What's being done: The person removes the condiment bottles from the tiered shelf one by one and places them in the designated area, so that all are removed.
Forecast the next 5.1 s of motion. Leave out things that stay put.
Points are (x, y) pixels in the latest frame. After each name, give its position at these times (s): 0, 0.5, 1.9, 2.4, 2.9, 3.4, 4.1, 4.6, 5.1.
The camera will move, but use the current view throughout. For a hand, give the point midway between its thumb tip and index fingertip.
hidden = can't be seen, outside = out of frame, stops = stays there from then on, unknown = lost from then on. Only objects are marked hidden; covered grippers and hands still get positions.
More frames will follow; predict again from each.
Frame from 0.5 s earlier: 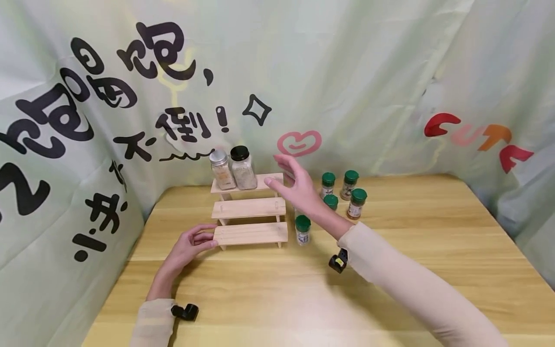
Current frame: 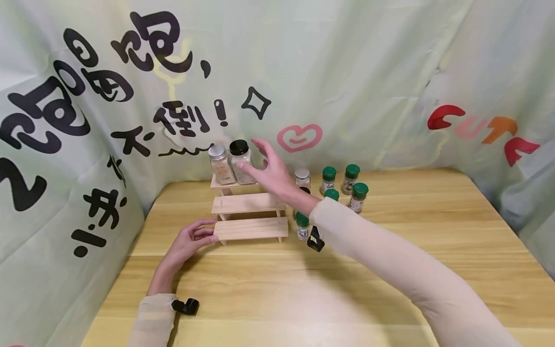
large glass spice jar with black lid: (242, 162) (241, 162) (270, 169) (302, 192) (321, 208) (325, 220) (326, 225) (326, 228) (327, 230)
right hand: (249, 150) (238, 146) (279, 145) (314, 175) (334, 195) (334, 211) (335, 217) (336, 221) (336, 222)

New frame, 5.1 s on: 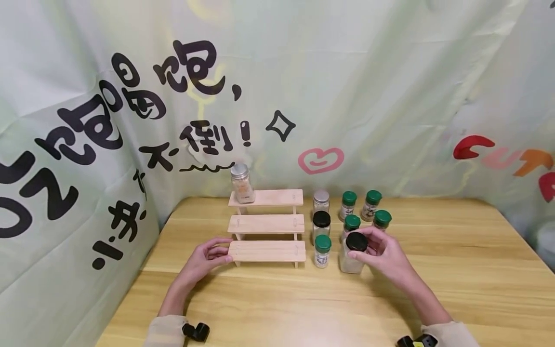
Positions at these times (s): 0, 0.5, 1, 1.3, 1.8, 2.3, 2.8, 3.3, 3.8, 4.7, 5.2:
right hand: (357, 246) (357, 246) (370, 233) (370, 219) (338, 205) (308, 200) (282, 194) (263, 186) (250, 186) (241, 172) (239, 170)

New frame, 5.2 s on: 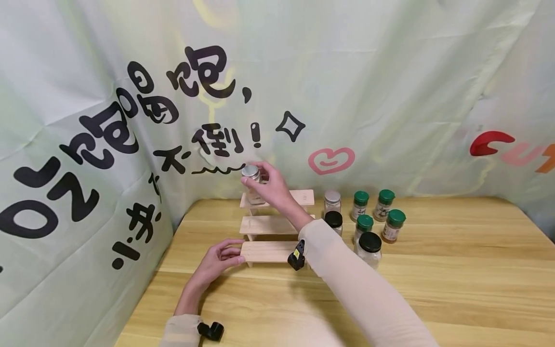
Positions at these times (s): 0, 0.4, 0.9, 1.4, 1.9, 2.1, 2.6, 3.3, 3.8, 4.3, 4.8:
glass jar of pinkish seasoning with silver lid: (253, 185) (254, 184) (261, 186) (267, 189) (279, 204) (282, 208) (293, 218) (312, 225) (332, 227) (348, 228) (369, 223)
right hand: (249, 171) (251, 172) (259, 172) (265, 175) (277, 189) (281, 194) (293, 206) (314, 213) (336, 215) (352, 217) (377, 212)

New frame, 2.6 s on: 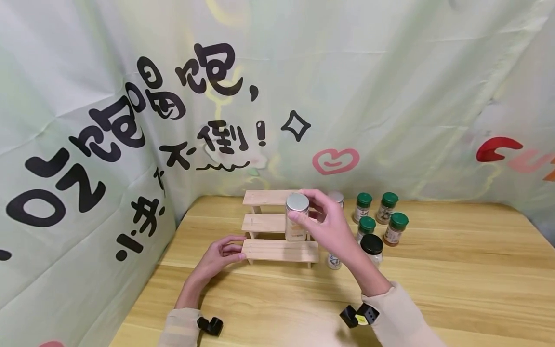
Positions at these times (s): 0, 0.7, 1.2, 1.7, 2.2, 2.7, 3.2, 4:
glass jar of pinkish seasoning with silver lid: (297, 217) (315, 224) (336, 227) (351, 229) (373, 225) (390, 228) (408, 234) (401, 244)
right hand: (296, 205) (317, 213) (340, 215) (355, 218) (380, 214) (399, 216) (417, 222) (408, 234)

